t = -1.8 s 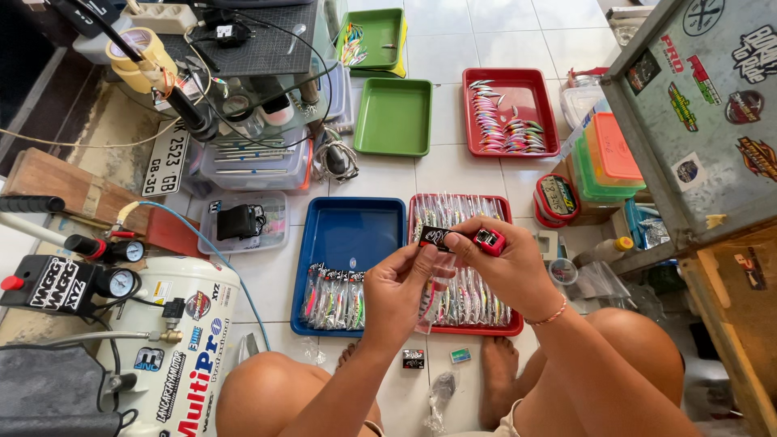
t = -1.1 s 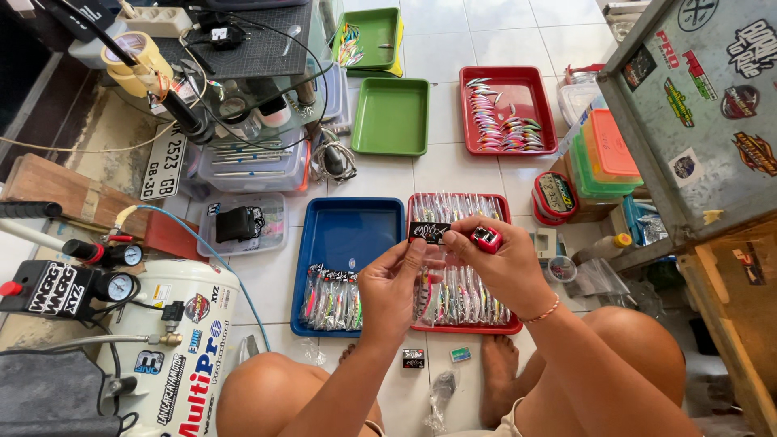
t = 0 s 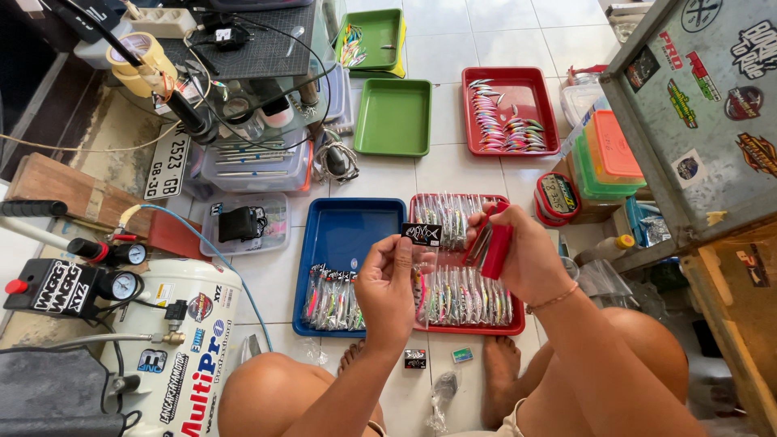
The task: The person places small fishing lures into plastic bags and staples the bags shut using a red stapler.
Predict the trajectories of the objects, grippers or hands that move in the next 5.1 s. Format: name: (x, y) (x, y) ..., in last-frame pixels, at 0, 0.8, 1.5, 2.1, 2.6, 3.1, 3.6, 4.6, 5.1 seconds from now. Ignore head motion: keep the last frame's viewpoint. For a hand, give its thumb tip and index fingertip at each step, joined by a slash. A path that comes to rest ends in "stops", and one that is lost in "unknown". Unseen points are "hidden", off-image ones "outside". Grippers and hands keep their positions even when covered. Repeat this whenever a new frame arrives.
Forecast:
red stapler: (492, 243) (484, 244) (489, 201) (467, 225) (486, 222) (465, 226) (441, 309) (426, 270) (413, 357)
clear bag with pinkish lure: (419, 283) (419, 283) (426, 283) (430, 286) (424, 286) (410, 269) (377, 299) hidden hidden
black printed header card: (421, 234) (421, 236) (431, 240) (434, 243) (432, 239) (422, 233) (383, 275) hidden hidden
clear bag with green spotted lure: hidden hidden hidden hidden hidden hidden hidden (403, 242) (385, 242)
left hand: (404, 244)/(411, 239) (404, 246)/(409, 241) (414, 251)/(418, 243) (424, 255)/(425, 245) (417, 246)/(421, 243) (424, 251)/(422, 251) (379, 301)/(374, 291) (406, 216)/(406, 216) (367, 211)/(380, 206)
right hand: (489, 218)/(483, 206) (495, 211)/(461, 224) (512, 196)/(470, 190) (453, 244)/(451, 218) (454, 230)/(453, 227) (432, 232)/(436, 232) (431, 321)/(438, 321) (403, 265)/(411, 258) (420, 358)/(418, 354)

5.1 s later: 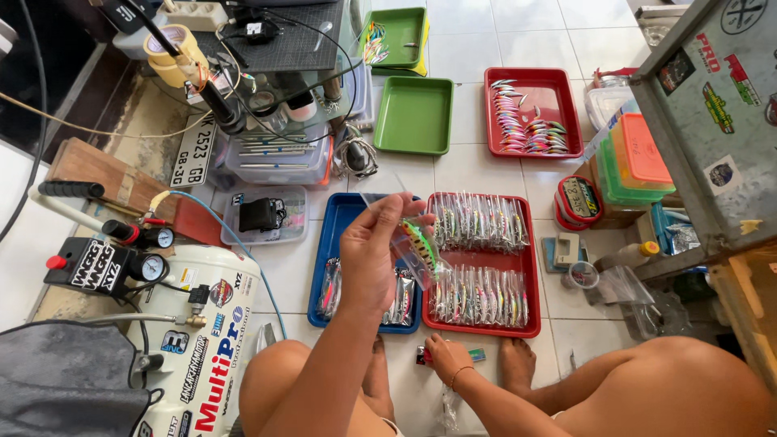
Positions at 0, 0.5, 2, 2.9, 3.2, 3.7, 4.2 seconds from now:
red stapler: (427, 354) (482, 224) (525, 229) (519, 243) (525, 223) (509, 198) (501, 217)
clear bag with green spotted lure: (413, 235) (415, 256) (454, 278) (451, 278) (448, 275) (450, 275) (453, 278)
black printed header card: hidden (451, 216) (465, 229) (461, 228) (454, 224) (458, 228) (465, 235)
left hand: (397, 203)/(409, 199) (421, 221)/(422, 217) (457, 237)/(467, 236) (445, 237)/(450, 234) (438, 235)/(444, 231) (444, 239)/(448, 232) (457, 248)/(458, 237)
right hand: (434, 356)/(432, 352) (451, 230)/(454, 213) (488, 231)/(484, 227) (503, 207)/(495, 210) (549, 195)/(511, 200) (530, 195)/(493, 184) (479, 243)/(482, 208)

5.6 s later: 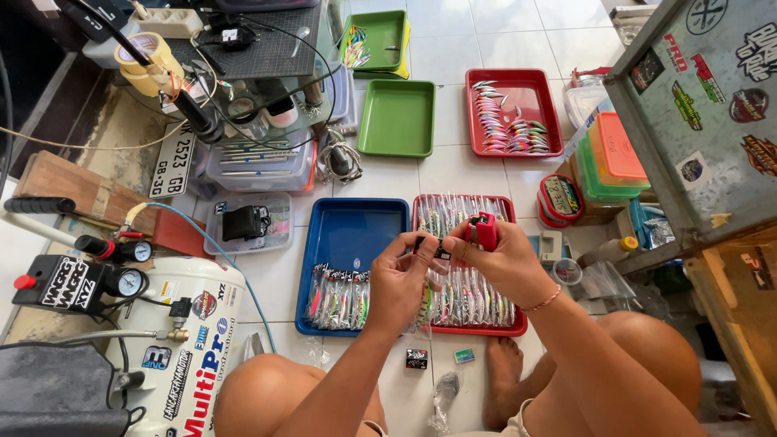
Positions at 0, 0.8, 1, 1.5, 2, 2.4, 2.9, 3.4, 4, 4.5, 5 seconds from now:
red stapler: (484, 232) (465, 270) (454, 296) (458, 300) (440, 273) (414, 357) (409, 356) (500, 188) (523, 229) (509, 242) (504, 244)
clear bag with green spotted lure: (427, 291) (366, 279) (380, 298) (381, 293) hidden hidden hidden hidden hidden hidden hidden
black printed header card: (433, 248) (367, 263) (384, 275) (384, 273) hidden hidden hidden hidden hidden hidden hidden
clear bag with dark brown lure: hidden hidden hidden hidden (400, 253) (390, 241) (379, 256) (402, 267) (439, 280) (441, 294) (440, 294)
black printed header card: hidden hidden hidden hidden hidden hidden hidden (457, 197) (473, 229) (463, 244) (463, 247)
left hand: (433, 238)/(438, 238) (375, 291)/(363, 281) (384, 307)/(377, 291) (398, 299)/(390, 290) (393, 232)/(398, 234) (387, 200)/(397, 200) (372, 221)/(376, 224) (411, 230)/(409, 228) (446, 246)/(441, 241) (460, 259)/(458, 254) (456, 253)/(461, 251)
right hand: (446, 241)/(449, 237) (450, 283)/(457, 283) (435, 305)/(450, 303) (439, 316)/(457, 311) (416, 271)/(421, 273) (426, 354)/(421, 357) (425, 353)/(413, 356) (460, 187)/(461, 181) (477, 217)/(481, 209) (460, 238)/(462, 230) (462, 237)/(464, 232)

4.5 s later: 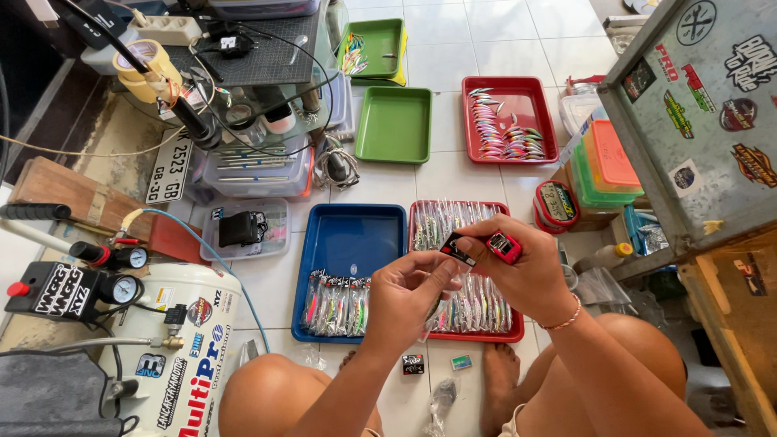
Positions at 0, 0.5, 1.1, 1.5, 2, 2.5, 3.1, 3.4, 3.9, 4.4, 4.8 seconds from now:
red stapler: (504, 246) (499, 249) (501, 241) (499, 242) (499, 240) (488, 251) (512, 226) (509, 221) (491, 209) (475, 224) (478, 224)
black printed header card: (459, 249) (459, 252) (448, 241) (445, 241) (439, 238) (441, 241) (437, 238) (439, 238) (443, 240) stops
left hand: (456, 263)/(454, 259) (452, 257)/(457, 256) (435, 248)/(438, 245) (431, 248)/(435, 244) (423, 246)/(424, 241) (424, 249)/(428, 243) (419, 247)/(425, 241) (421, 247)/(426, 242) (427, 253)/(432, 247) (438, 259)/(439, 248) (442, 260)/(442, 252)
right hand: (456, 243)/(458, 235) (458, 242)/(460, 237) (465, 235)/(467, 229) (460, 242)/(461, 236) (500, 209)/(485, 208) (466, 239)/(464, 240) (532, 204)/(504, 206) (530, 194)/(495, 207) (493, 229)/(470, 200) (464, 251)/(455, 218) (463, 246)/(457, 226)

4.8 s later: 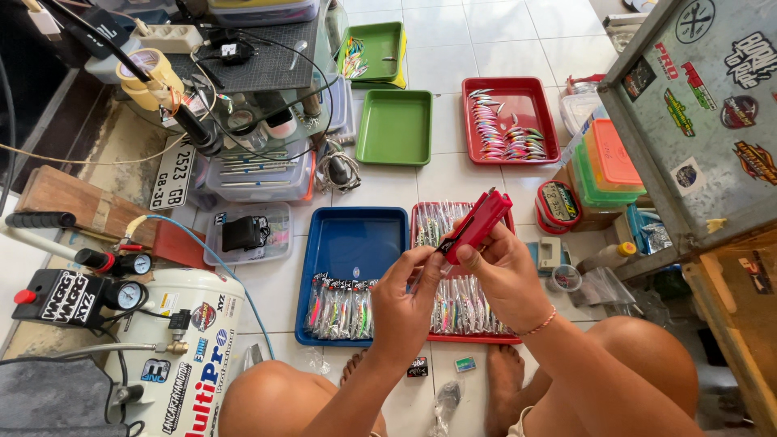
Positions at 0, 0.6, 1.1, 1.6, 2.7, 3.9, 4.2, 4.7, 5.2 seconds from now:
red stapler: (476, 226) (476, 239) (475, 228) (457, 304) (425, 268) (409, 326) (483, 202) (503, 251) (495, 256)
clear bag with dark brown lure: (431, 291) (420, 302) (422, 268) (375, 307) hidden hidden hidden hidden hidden
black printed header card: (444, 248) (434, 253) (430, 231) (379, 284) hidden hidden hidden hidden hidden
clear bag with pale lure: hidden hidden hidden hidden (406, 254) (374, 256) (393, 264) (438, 300) (437, 301)
black printed header card: hidden hidden hidden hidden hidden hidden (441, 202) (462, 254) (454, 257)
left hand: (440, 263)/(440, 254) (421, 244)/(427, 242) (436, 266)/(431, 262) (382, 312)/(371, 299) (422, 246)/(403, 245) (374, 229)/(378, 224) (404, 241)/(402, 232) (450, 266)/(452, 260) (455, 266)/(458, 268)
right hand: (461, 248)/(456, 228) (441, 253)/(445, 246) (450, 221)/(454, 227) (443, 312)/(450, 317) (404, 277)/(418, 265) (408, 336)/(404, 335) (447, 203)/(447, 194) (463, 254)/(464, 247) (459, 253)/(458, 245)

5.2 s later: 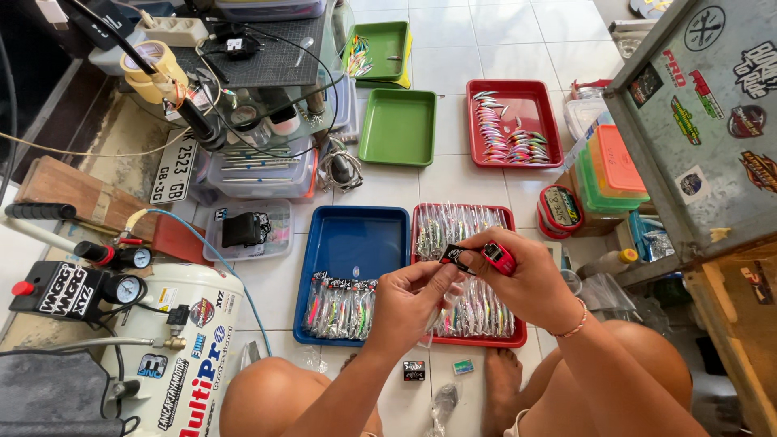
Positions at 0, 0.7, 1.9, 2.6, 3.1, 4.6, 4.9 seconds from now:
red stapler: (499, 257) (495, 251) (495, 253) (504, 243) (496, 239) (474, 231) (476, 230)
black printed header card: (458, 257) (445, 244) stops
left hand: (459, 267)/(462, 269) (432, 252)/(436, 248) (431, 256)/(430, 248) (426, 253)/(425, 248) (426, 253)/(424, 249) (439, 260)/(438, 253) (438, 260)/(438, 251)
right hand: (463, 253)/(462, 246) (461, 251)/(456, 249) (461, 254)/(458, 251) (512, 209)/(500, 217) (511, 213)/(484, 215) (455, 257)/(459, 225) (461, 247)/(459, 227)

